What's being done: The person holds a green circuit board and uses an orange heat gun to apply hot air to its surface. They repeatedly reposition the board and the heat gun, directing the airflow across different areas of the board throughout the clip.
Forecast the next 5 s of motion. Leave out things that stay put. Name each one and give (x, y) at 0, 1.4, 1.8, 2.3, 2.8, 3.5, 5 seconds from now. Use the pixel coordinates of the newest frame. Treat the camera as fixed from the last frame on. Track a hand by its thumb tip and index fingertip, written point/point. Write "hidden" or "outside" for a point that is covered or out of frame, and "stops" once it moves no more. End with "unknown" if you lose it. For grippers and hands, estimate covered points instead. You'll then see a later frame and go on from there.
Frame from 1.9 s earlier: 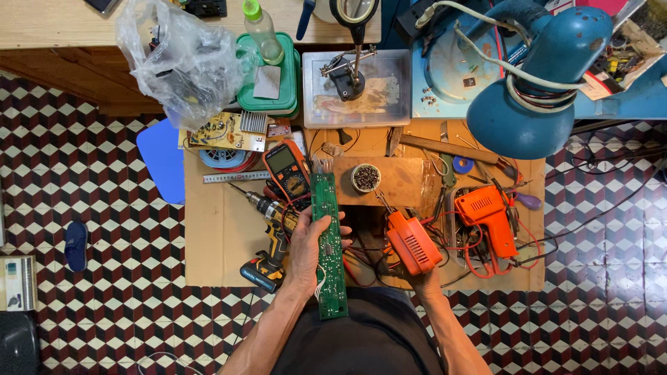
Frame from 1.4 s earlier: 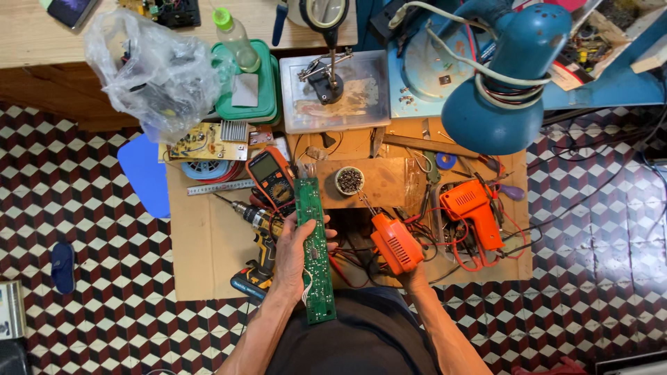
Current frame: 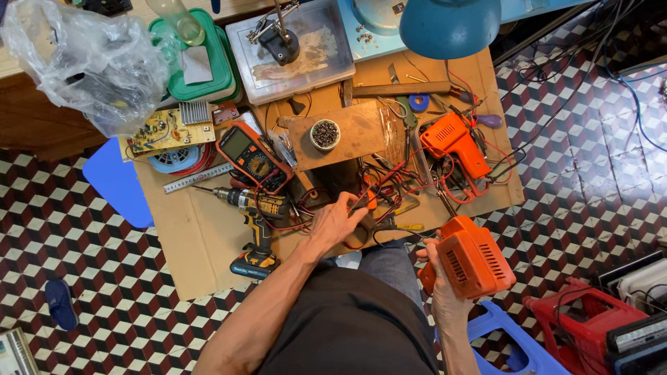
orange soldering heat gun: (472, 259) (475, 244) (465, 240) (387, 172) (383, 169) (405, 170) (413, 197)
left hand: (363, 212)/(351, 200) (362, 209)/(357, 207) (362, 196)/(357, 195) (302, 154)/(311, 157) (312, 150)/(312, 154) (326, 162)/(303, 133) (331, 162)/(304, 132)
right hand: (431, 250)/(436, 241) (436, 245)/(438, 234) (423, 240)/(430, 224) (355, 188)/(355, 182) (351, 185)/(357, 171) (395, 168)/(376, 170) (412, 188)/(393, 184)

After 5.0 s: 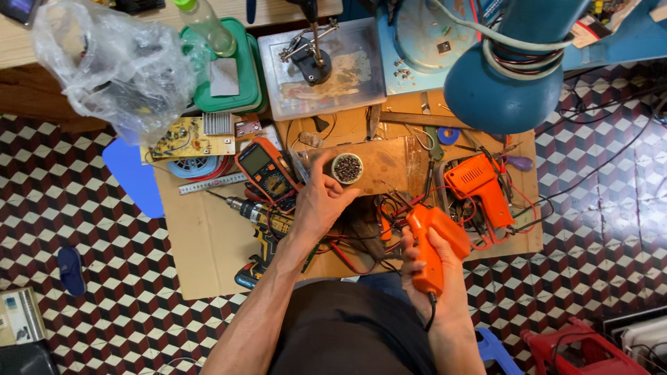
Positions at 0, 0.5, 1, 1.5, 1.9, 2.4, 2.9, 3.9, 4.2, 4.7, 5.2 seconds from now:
long green circuit board: hidden hidden hidden hidden hidden hidden hidden (327, 211) (337, 202) (343, 212) (321, 225)
orange soldering heat gun: (435, 239) (423, 205) (418, 208) (419, 208) (420, 208) (418, 207) (417, 208) (421, 198) (417, 208) (423, 220) (457, 251)
left hand: (354, 191)/(329, 155) (338, 176)/(341, 178) (342, 176)/(343, 178) (341, 176)/(341, 179) (341, 175)/(341, 178) (341, 175)/(342, 178) (341, 175)/(341, 177) (318, 229)/(308, 212) (335, 231)/(317, 200) (329, 227)/(324, 216) (320, 236)/(310, 233)
right hand: (436, 231)/(415, 221) (385, 214)/(384, 211) (381, 219)/(378, 220) (383, 221)/(380, 217) (383, 220)/(381, 217) (382, 221)/(378, 215) (381, 222)/(377, 217) (383, 211)/(383, 215) (380, 222)/(385, 215) (384, 234)/(386, 228) (412, 258)/(407, 246)

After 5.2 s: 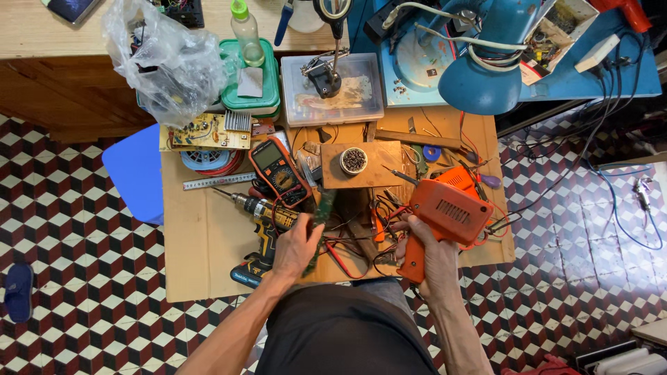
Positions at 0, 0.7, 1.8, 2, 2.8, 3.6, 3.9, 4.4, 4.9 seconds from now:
long green circuit board: (318, 227) (366, 209) (377, 157) (374, 156) (376, 159) (381, 177) (379, 178) (375, 203) (375, 216)
orange soldering heat gun: (449, 213) (490, 220) (479, 200) (476, 201) (474, 204) (475, 206) (479, 206) (468, 209) (452, 219)
left hand: (322, 227)/(312, 225) (370, 206)/(367, 190) (381, 173)/(363, 143) (374, 174)/(360, 141) (382, 176)/(366, 146) (394, 153)/(387, 140) (379, 148)/(388, 147) (365, 174)/(387, 180) (364, 186)/(385, 190)
right hand: (413, 219)/(407, 216) (452, 227)/(447, 221) (449, 209)/(439, 206) (447, 210)/(436, 209) (445, 213)/(432, 211) (445, 215)/(434, 212) (447, 216)/(436, 213) (437, 219)/(429, 213) (422, 231)/(416, 226)

